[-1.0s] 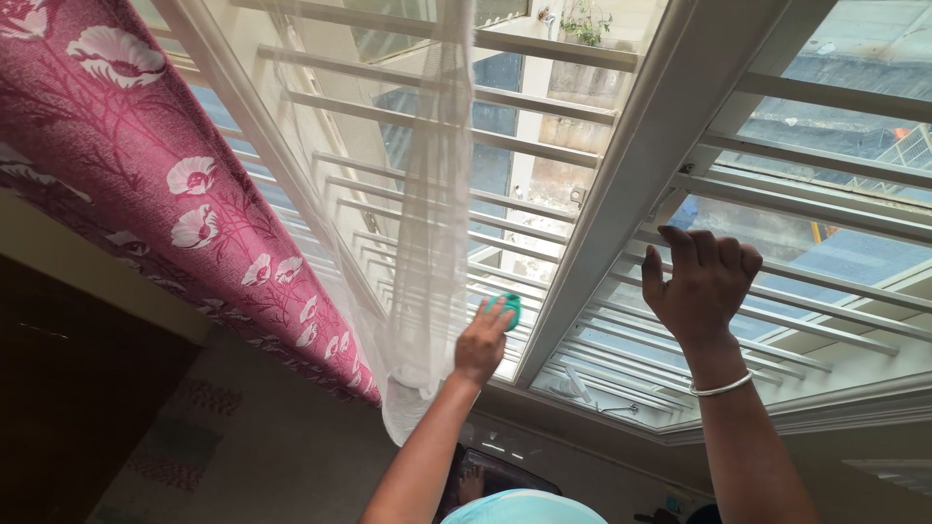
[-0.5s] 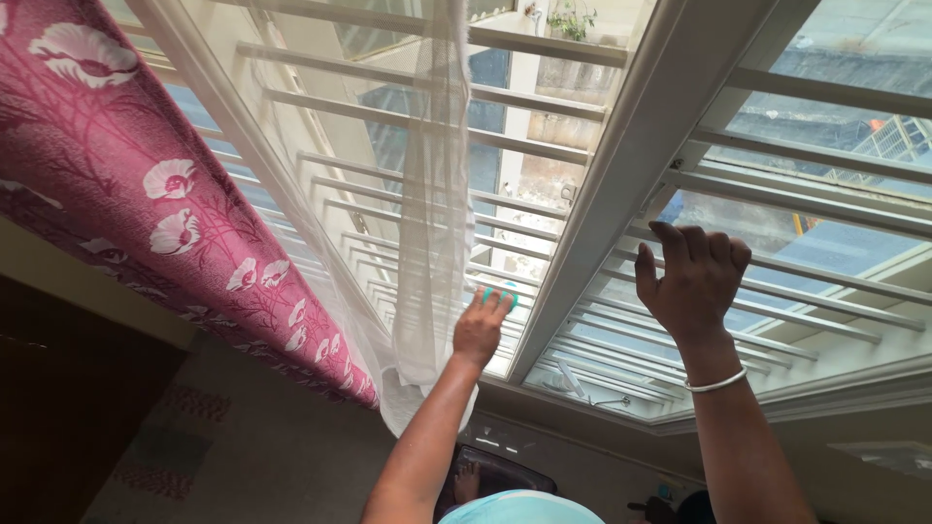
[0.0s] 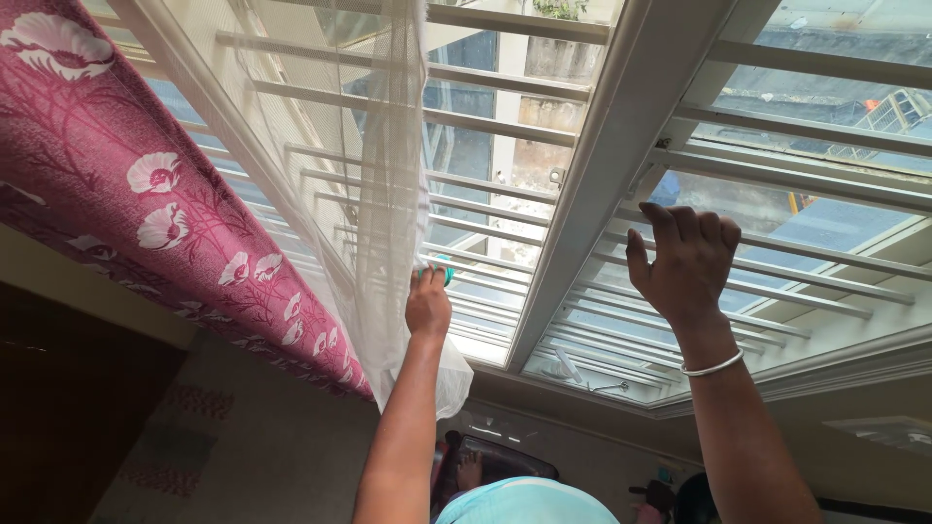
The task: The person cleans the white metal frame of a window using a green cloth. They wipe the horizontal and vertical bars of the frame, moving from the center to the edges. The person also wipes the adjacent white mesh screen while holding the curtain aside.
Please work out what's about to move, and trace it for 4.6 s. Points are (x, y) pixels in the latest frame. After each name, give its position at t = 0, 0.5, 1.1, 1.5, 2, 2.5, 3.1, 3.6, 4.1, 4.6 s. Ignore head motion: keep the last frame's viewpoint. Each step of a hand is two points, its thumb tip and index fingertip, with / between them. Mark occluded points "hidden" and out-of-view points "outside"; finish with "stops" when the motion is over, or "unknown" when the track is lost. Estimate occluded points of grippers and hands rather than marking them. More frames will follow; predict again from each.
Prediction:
green cloth: (435, 274) (507, 310) (454, 292) (450, 290) (476, 304) (467, 310) (495, 311) (460, 300) (453, 305) (518, 328)
left hand: (437, 287)/(441, 267) (501, 331)/(509, 307) (445, 311)/(458, 290) (446, 308)/(452, 291) (469, 320)/(478, 301) (463, 327)/(465, 305) (492, 326)/(501, 310) (457, 312)/(466, 297) (448, 317)/(452, 303) (517, 335)/(513, 312)

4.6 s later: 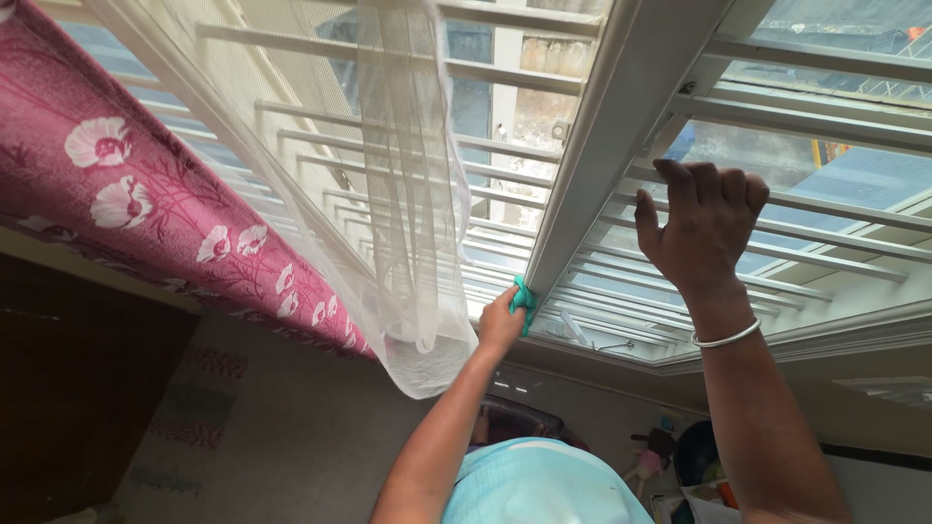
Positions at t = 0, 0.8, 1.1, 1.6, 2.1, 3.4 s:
green cloth: (523, 301) (608, 219) (571, 275) (523, 312) (535, 326) (621, 233)
left hand: (521, 308)/(517, 285) (605, 234)/(620, 225) (562, 294)/(583, 284) (518, 332)/(524, 321) (536, 329)/(536, 307) (544, 220)/(540, 191)
right hand: (641, 193)/(660, 174) (646, 195)/(666, 177) (646, 194)/(663, 177) (646, 193)/(660, 176) (644, 208)/(664, 175) (607, 247)/(626, 227)

